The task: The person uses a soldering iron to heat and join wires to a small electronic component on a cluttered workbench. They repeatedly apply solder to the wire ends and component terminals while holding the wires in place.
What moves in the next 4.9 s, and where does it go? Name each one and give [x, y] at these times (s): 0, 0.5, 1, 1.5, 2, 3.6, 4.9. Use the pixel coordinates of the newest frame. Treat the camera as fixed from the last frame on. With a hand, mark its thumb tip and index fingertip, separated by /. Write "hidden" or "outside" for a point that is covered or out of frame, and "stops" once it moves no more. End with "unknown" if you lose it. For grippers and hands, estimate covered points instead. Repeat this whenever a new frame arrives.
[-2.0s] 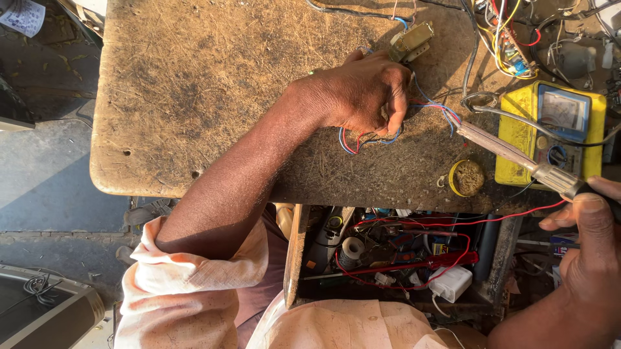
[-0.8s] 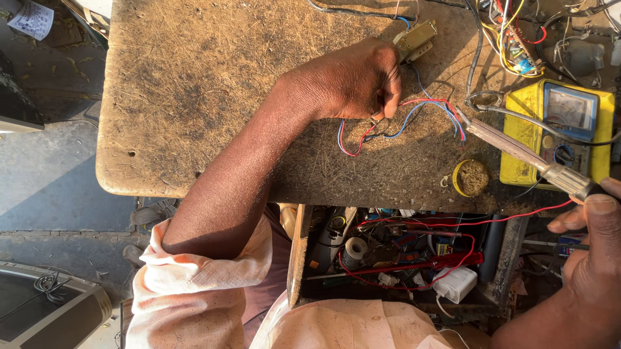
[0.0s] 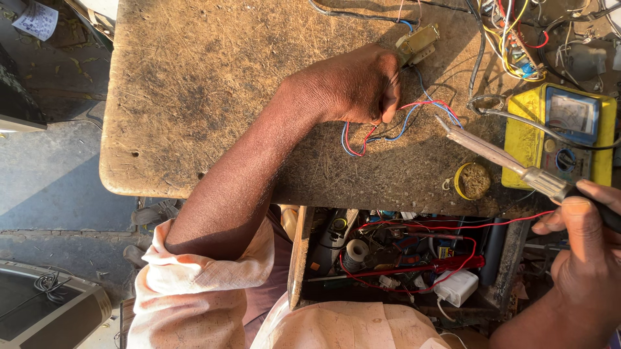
soldering iron: [534, 177] [535, 187] [521, 192] [508, 187] [512, 188] outside hidden
red and blue wire bundle: [398, 120] [407, 121] [422, 128] [430, 125] [432, 124] [411, 126] [422, 128]
left hand: [379, 116]/[385, 116] [380, 108]/[386, 117] [400, 113]/[403, 122] [401, 113]/[409, 124] [406, 109]/[409, 122] [384, 126]/[387, 120] [403, 107]/[421, 110]
right hand: [576, 215]/[582, 206] [604, 228]/[619, 217] [577, 222]/[595, 212] [552, 206]/[576, 190] [549, 209]/[584, 192] outside [559, 164]/[600, 141]

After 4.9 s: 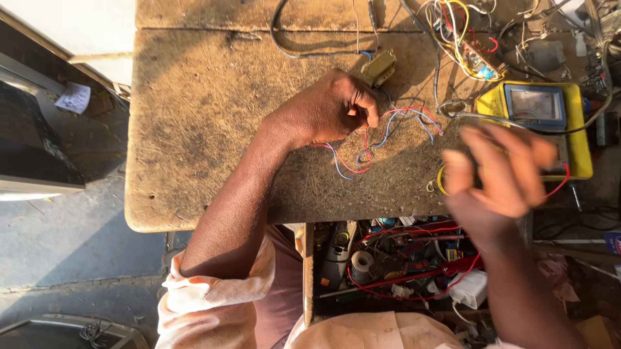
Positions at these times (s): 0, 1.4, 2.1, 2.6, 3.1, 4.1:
red and blue wire bundle: [380, 136] [384, 118] [380, 70] [397, 93] [396, 113] [376, 85]
left hand: [366, 124]/[377, 124] [384, 99]/[394, 83] [371, 58]/[377, 45] [374, 105]/[384, 95] [368, 135]/[376, 128] [360, 87]/[369, 65]
right hand: [457, 143]/[469, 126] [415, 100]/[420, 93] [433, 89]/[439, 77] [449, 75]/[448, 64] [442, 79]/[437, 74] [430, 109]/[440, 76]

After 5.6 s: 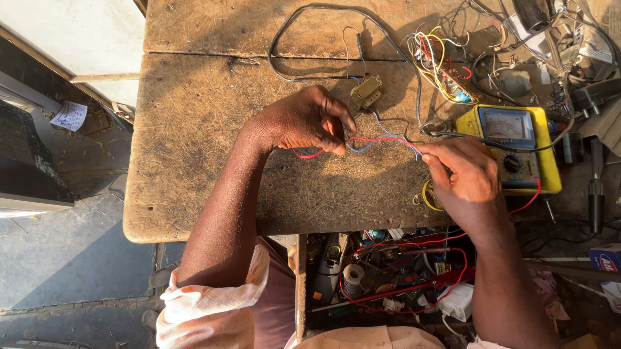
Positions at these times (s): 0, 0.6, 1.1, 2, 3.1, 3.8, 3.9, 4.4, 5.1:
round yellow flux tin: [432, 196] [432, 196] [432, 196] [432, 196] [432, 196] [451, 172] [436, 156] [401, 133] [442, 171]
red and blue wire bundle: [364, 142] [381, 181] [365, 144] stops
left hand: [343, 155]/[351, 135] [353, 204]/[365, 190] [341, 117]/[348, 105] [354, 128]/[359, 124] [362, 127]/[372, 126] [376, 128]/[387, 122] stops
right hand: [428, 157]/[424, 144] [427, 142]/[428, 124] [400, 142]/[399, 134] [424, 130]/[425, 112] [441, 152]/[449, 145] [440, 189]/[468, 153] [428, 173]/[455, 136] [395, 153]/[419, 113] [431, 187]/[469, 156]

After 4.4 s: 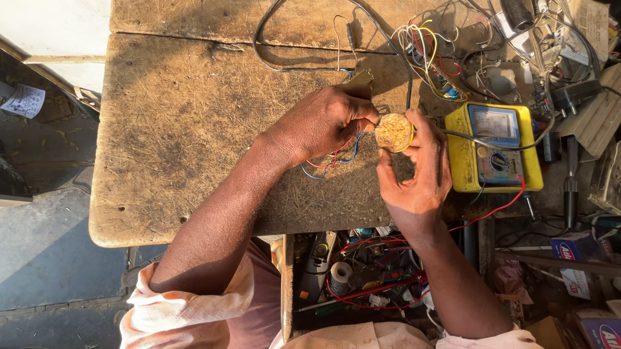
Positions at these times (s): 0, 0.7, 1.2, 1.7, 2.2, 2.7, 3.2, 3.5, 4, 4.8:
soldering iron: [571, 182] [571, 182] [571, 182] [578, 190] outside [514, 193] [506, 192] [507, 191] [495, 179] [469, 176]
round yellow flux tin: [394, 132] [432, 171] [433, 190] stops
left hand: [366, 127]/[374, 120] [365, 127]/[378, 122] [349, 125]/[375, 115] [362, 124]/[379, 115] [360, 124]/[376, 118] [365, 123]/[375, 117] [363, 124]/[377, 117] [369, 124]/[378, 118] [375, 123]/[387, 116] [378, 123]/[391, 117]
right hand: [385, 151]/[412, 112] [419, 185]/[458, 155] [522, 214]/[553, 211] [568, 218]/[586, 215] outside [553, 202]/[564, 197] [538, 196]/[546, 188] [548, 200]/[555, 193] [537, 188]/[530, 189] [497, 197]/[502, 193]

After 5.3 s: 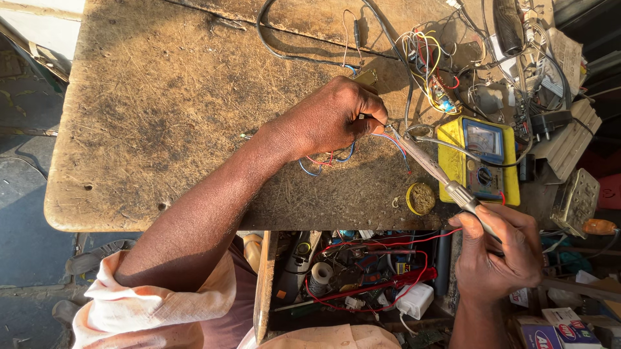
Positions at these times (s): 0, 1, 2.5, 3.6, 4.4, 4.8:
soldering iron: [456, 190] [448, 194] [503, 194] [546, 201] stops
round yellow flux tin: [420, 199] [420, 199] [420, 199] [420, 199] [417, 199] [409, 162]
left hand: [375, 128]/[385, 123] [374, 130]/[383, 127] [374, 131]/[383, 126] [360, 128]/[374, 128] [371, 136]/[379, 130] [375, 142]/[379, 135]
right hand: [469, 212]/[478, 211] [462, 219]/[482, 217] [534, 224]/[539, 220] [542, 225]/[551, 220] [403, 210]/[433, 179] [396, 174]/[432, 143]

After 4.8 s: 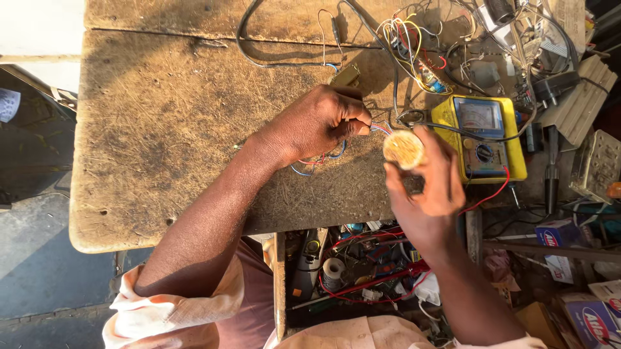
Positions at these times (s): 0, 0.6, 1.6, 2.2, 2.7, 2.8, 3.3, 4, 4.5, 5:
round yellow flux tin: [403, 149] [389, 135] [424, 163] stops
red and blue wire bundle: [338, 150] [338, 150] [347, 132] [349, 145] [350, 158] stops
left hand: [368, 133]/[371, 125] [363, 132]/[370, 125] [338, 147]/[342, 145] [344, 162]/[345, 158] [342, 167]/[342, 161] [341, 166]/[342, 159] [344, 166]/[347, 159] [343, 165]/[347, 158] [340, 166]/[347, 157] [337, 173]/[350, 160]
right hand: [392, 163]/[422, 127] [378, 151]/[412, 118] [357, 173]/[342, 158] [355, 171]/[351, 158] [355, 167]/[353, 155] [358, 166]/[354, 152] [355, 162]/[357, 150] [353, 162]/[356, 151] [388, 161]/[392, 155] [557, 206]/[596, 199]

